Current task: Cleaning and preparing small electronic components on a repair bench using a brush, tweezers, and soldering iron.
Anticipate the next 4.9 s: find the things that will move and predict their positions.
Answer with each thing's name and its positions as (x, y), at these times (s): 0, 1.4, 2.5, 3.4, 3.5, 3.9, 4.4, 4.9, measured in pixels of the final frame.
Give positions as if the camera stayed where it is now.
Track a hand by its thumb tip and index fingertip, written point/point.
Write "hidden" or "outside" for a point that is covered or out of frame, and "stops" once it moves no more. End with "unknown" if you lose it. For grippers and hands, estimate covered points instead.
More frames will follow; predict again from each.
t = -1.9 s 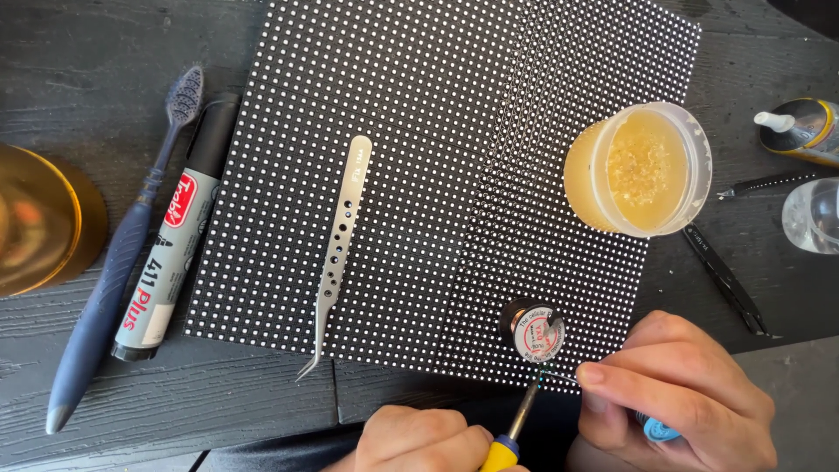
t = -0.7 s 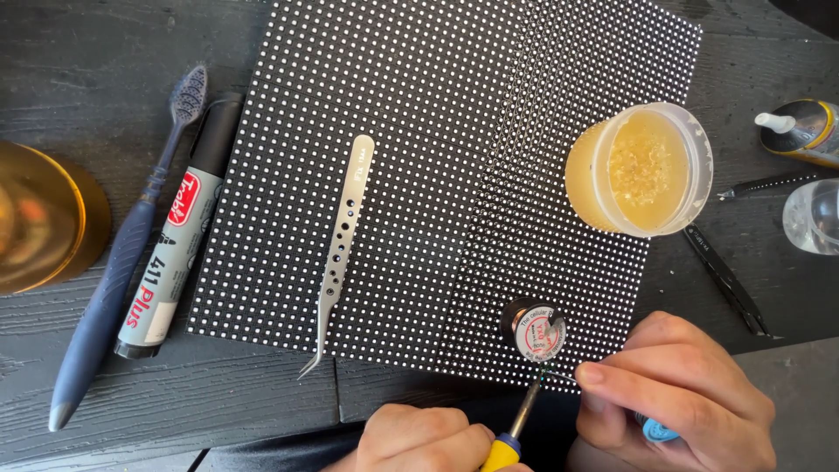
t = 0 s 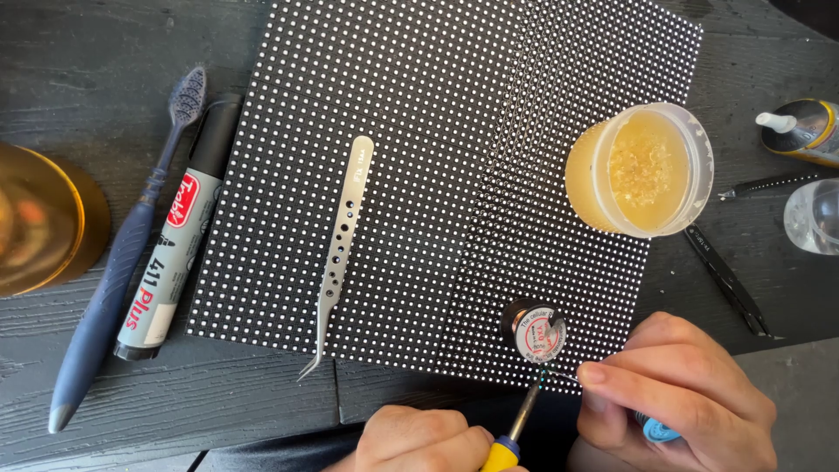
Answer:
left hand: (492, 429)/(486, 444) (486, 427)/(470, 456) (481, 432)/(484, 441) (494, 431)/(502, 445) (489, 431)/(496, 442) (500, 437)/(505, 447) (497, 429)/(498, 448) (513, 432)/(515, 457)

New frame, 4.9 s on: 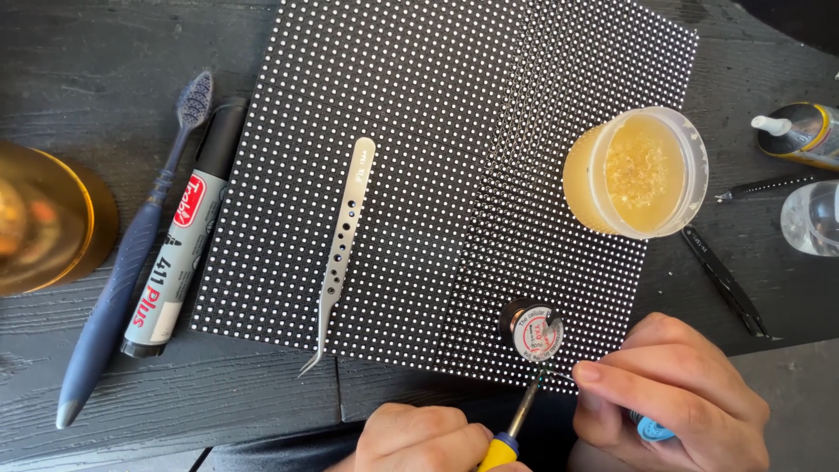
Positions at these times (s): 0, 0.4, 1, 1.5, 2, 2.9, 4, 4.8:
left hand: (511, 429)/(513, 452) (510, 425)/(511, 448) (503, 422)/(507, 447) (506, 424)/(497, 448) (501, 426)/(493, 453) (512, 426)/(518, 451) stops

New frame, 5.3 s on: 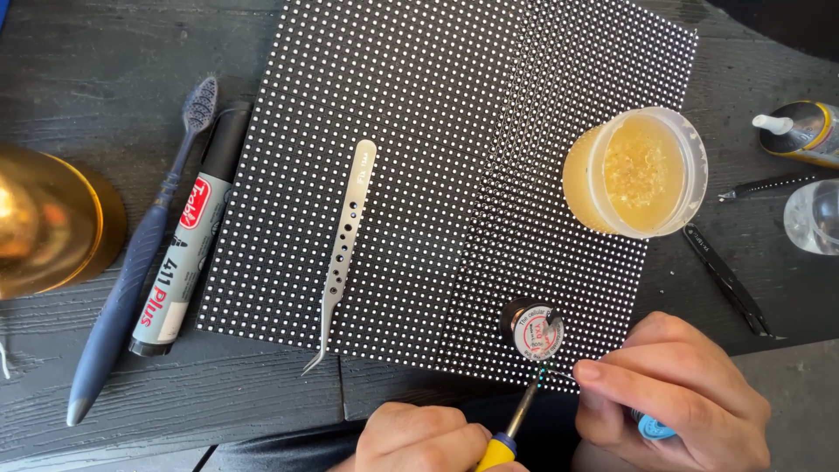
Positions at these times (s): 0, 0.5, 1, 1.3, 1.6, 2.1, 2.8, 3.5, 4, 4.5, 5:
yellow and blue soldering iron: (501, 446) (499, 448) (499, 448) (498, 451) (494, 454) (498, 448) (499, 446) (496, 448) (494, 451) (484, 463) hidden
light blue solder wire spool: (653, 425) (652, 425) (653, 425) (654, 425) (652, 425) (653, 426) (653, 424) (652, 424) (651, 423) (687, 424) (764, 368)
left hand: (510, 431)/(515, 453) (509, 434)/(514, 452) (510, 433)/(514, 453) (510, 437)/(498, 458) (488, 427)/(473, 471) (506, 428)/(515, 455) (510, 425)/(520, 458) (508, 434)/(516, 459) (509, 439)/(496, 464) outside unknown
right hand: (578, 387)/(584, 366) (575, 384)/(584, 366) (578, 384)/(587, 366) (578, 383)/(587, 365) (578, 382)/(587, 364) (576, 380)/(584, 366) (577, 374)/(584, 365) (577, 378)/(585, 364) (577, 376)/(582, 365) (635, 380)/(646, 374) (786, 448)/(767, 392)

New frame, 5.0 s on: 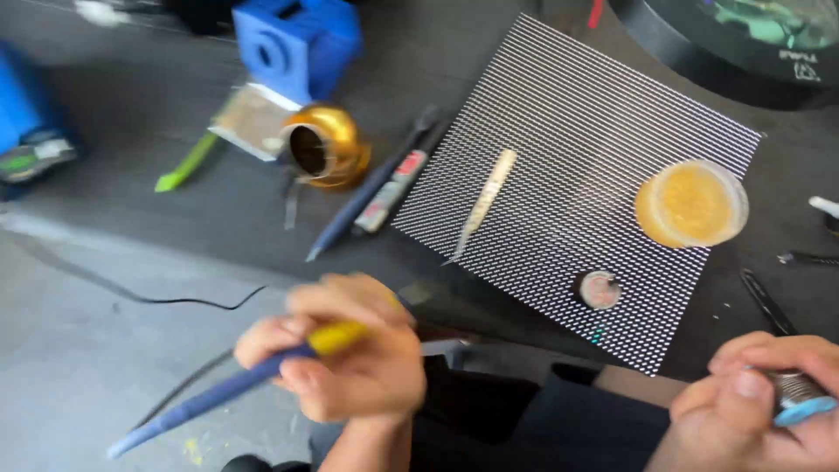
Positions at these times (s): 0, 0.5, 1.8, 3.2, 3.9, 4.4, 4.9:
yellow and blue soldering iron: (315, 346) (219, 193) (238, 213) (572, 304) (556, 372) (558, 363) (560, 361)
light blue solder wire spool: (798, 397) outside outside outside hidden hidden hidden
black tweezers: (767, 303) (767, 303) (784, 322) (753, 362) (715, 371) (708, 367) (702, 367)
left hand: (296, 365)/(299, 337) (237, 194)/(243, 180) (259, 201)/(252, 203) (537, 343)/(535, 328) (581, 374)/(567, 374) (579, 354)/(565, 369) (580, 352)/(578, 365)
right hand: (757, 364)/(765, 357) outside (835, 386)/outside (726, 343)/(731, 323) (679, 340)/(694, 328) (672, 331)/(688, 320) (667, 331)/(683, 319)

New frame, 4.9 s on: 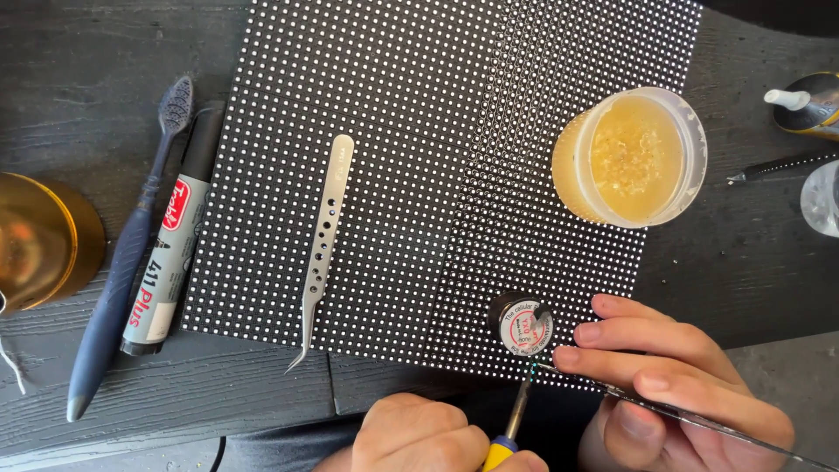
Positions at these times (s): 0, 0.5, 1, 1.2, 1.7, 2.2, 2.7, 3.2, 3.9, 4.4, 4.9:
black tweezers: (688, 416) (684, 415) (678, 415) (675, 415) (673, 415) (671, 417) (673, 420) (669, 418) stops
left hand: (525, 421)/(526, 454) (527, 422)/(533, 451) (529, 420)/(518, 454) (531, 426)/(512, 454) (536, 431)/(467, 466) (525, 433)/(488, 463) (516, 425)/(513, 461) (490, 422)/(514, 468) (483, 427)/(512, 469) stops
right hand: (642, 399)/(663, 380) (642, 392)/(661, 378) (632, 398)/(652, 380) (631, 399)/(650, 379) (628, 398)/(647, 378) (631, 402)/(647, 381) (630, 405)/(647, 384) (626, 403)/(641, 383) (627, 407)/(642, 387) (630, 406)/(644, 390) (627, 402)/(641, 382)

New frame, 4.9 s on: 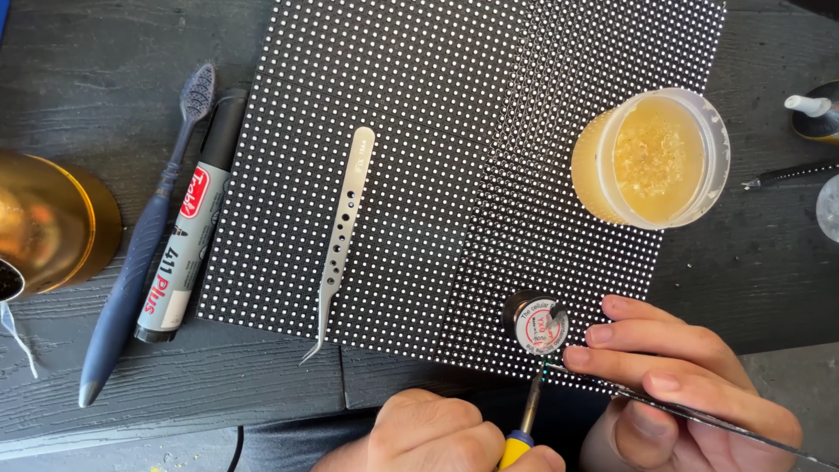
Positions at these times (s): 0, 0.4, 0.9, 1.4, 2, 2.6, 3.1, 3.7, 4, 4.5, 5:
left hand: (500, 419)/(530, 464) (499, 419)/(527, 465) (539, 434)/(501, 468) (536, 440)/(496, 467) (536, 434)/(498, 469) (535, 438)/(491, 467) (540, 438)/(482, 471) (537, 442)/(479, 471) (533, 439)/(491, 466) (538, 445)/(469, 471) (537, 447)/outside

